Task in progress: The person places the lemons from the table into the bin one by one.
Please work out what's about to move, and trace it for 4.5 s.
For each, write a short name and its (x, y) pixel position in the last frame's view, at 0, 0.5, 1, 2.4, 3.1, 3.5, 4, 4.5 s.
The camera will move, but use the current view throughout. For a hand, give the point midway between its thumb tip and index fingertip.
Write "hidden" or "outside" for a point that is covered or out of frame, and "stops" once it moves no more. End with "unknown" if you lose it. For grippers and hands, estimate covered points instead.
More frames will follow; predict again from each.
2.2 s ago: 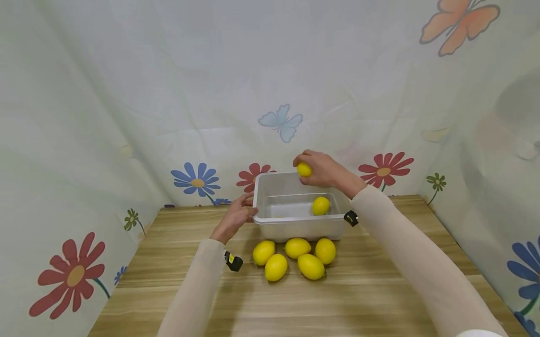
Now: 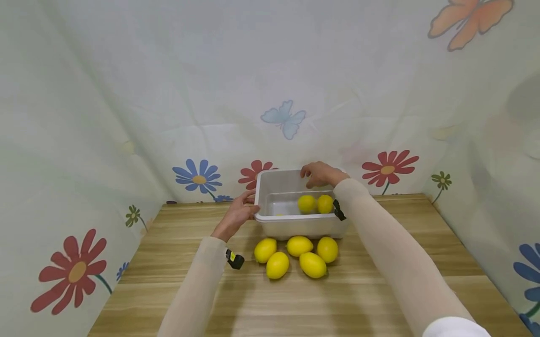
right hand: (299, 182) (299, 179) (300, 185) (302, 235) (300, 255) (298, 259) (297, 265) (295, 272)

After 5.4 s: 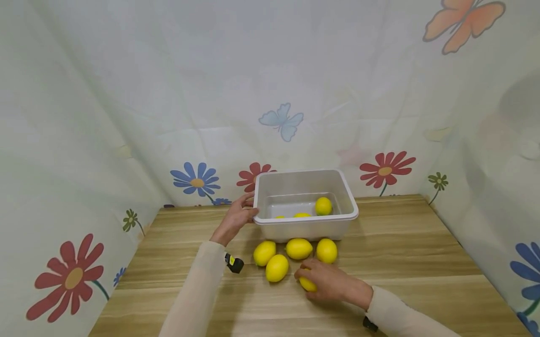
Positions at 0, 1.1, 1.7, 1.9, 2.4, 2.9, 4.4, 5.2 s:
yellow lemon: (310, 283) (313, 269) (313, 257) (313, 253) (315, 246) (317, 239) (311, 200) (304, 184)
right hand: (296, 283) (297, 268) (298, 256) (297, 254) (298, 246) (299, 239) (293, 201) (289, 186)

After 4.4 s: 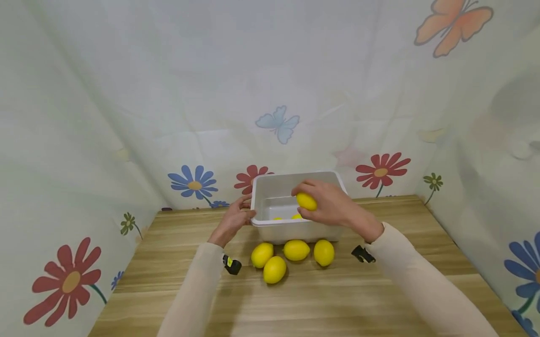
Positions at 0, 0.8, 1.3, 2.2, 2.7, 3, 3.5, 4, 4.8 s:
yellow lemon: (306, 201) (300, 185) (301, 178) (304, 185) (303, 189) (304, 199) (291, 207) stops
right hand: (289, 203) (286, 188) (288, 182) (290, 188) (289, 190) (288, 190) (288, 187) (292, 192) (294, 209)

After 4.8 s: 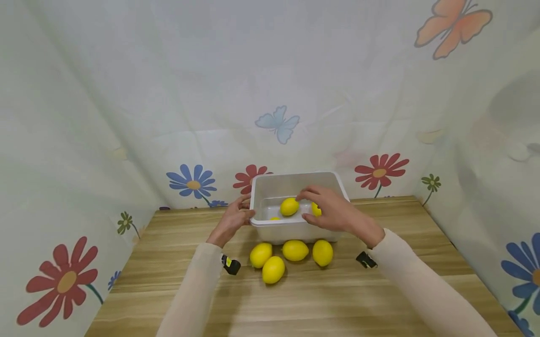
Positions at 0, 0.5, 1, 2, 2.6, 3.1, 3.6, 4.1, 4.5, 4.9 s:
yellow lemon: (322, 253) (322, 253) (322, 253) (322, 253) (321, 254) (320, 261) (321, 270) (322, 271) (321, 267) (321, 259)
right hand: (293, 209) (299, 224) (302, 240) (308, 250) (307, 253) (307, 260) (308, 272) (311, 273) (309, 268) (309, 261)

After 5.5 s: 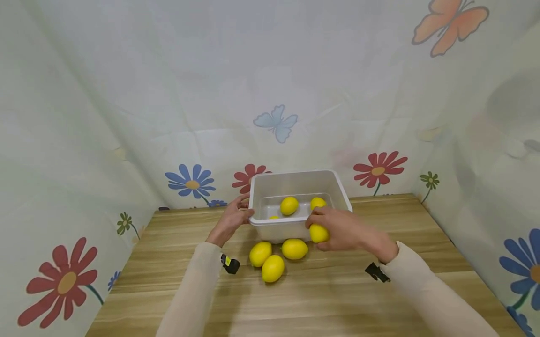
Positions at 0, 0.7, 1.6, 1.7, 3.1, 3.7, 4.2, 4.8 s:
yellow lemon: (319, 233) (320, 207) (315, 178) (314, 175) (306, 177) (307, 189) (308, 212) (308, 212)
right hand: (306, 237) (306, 212) (301, 183) (301, 181) (295, 182) (294, 191) (293, 186) (300, 185)

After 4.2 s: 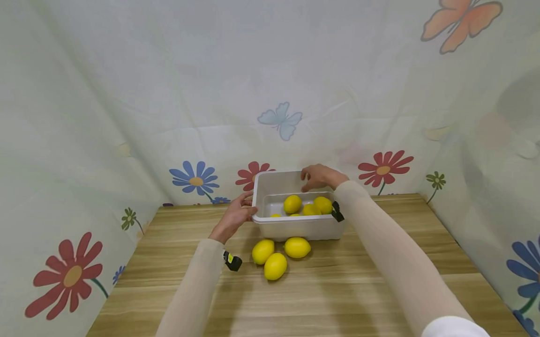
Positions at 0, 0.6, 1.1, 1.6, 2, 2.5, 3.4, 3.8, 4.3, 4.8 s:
left hand: (253, 199) (253, 199) (253, 199) (253, 200) (253, 199) (252, 199) (253, 199) (248, 198) (249, 214) (271, 243)
right hand: (296, 185) (304, 183) (317, 181) (331, 181) (342, 184) (344, 191) stops

